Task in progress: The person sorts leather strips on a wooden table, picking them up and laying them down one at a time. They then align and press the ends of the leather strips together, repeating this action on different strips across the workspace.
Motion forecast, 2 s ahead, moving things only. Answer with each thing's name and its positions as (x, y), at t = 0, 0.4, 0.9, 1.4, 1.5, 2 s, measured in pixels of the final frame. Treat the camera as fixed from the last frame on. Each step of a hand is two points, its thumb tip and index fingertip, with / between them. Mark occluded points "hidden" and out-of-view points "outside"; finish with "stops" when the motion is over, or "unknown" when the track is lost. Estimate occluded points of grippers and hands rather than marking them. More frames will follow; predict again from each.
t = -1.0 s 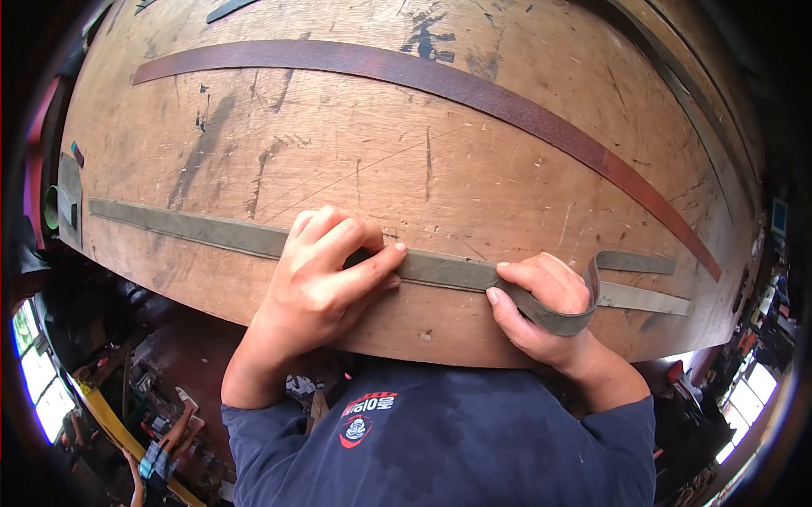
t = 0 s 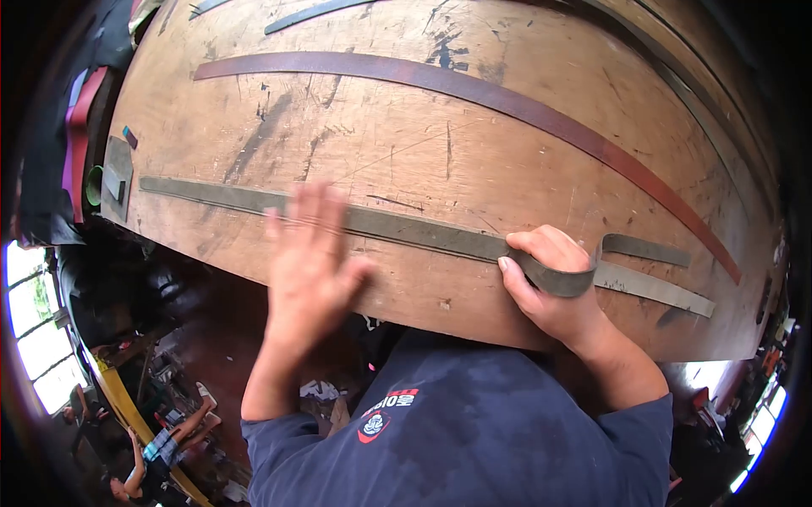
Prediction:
dark olive-green leather strip: (457, 240) (501, 252) (507, 258) (502, 249) stops
left hand: (373, 260)/(341, 190) (481, 261)/(498, 238) (477, 261)/(495, 240) (467, 259)/(488, 232) stops
right hand: (509, 260)/(515, 244) (509, 270)/(514, 252) (610, 277)/(616, 269) (608, 271)/(616, 263) (606, 271)/(615, 263) (601, 271)/(610, 263)

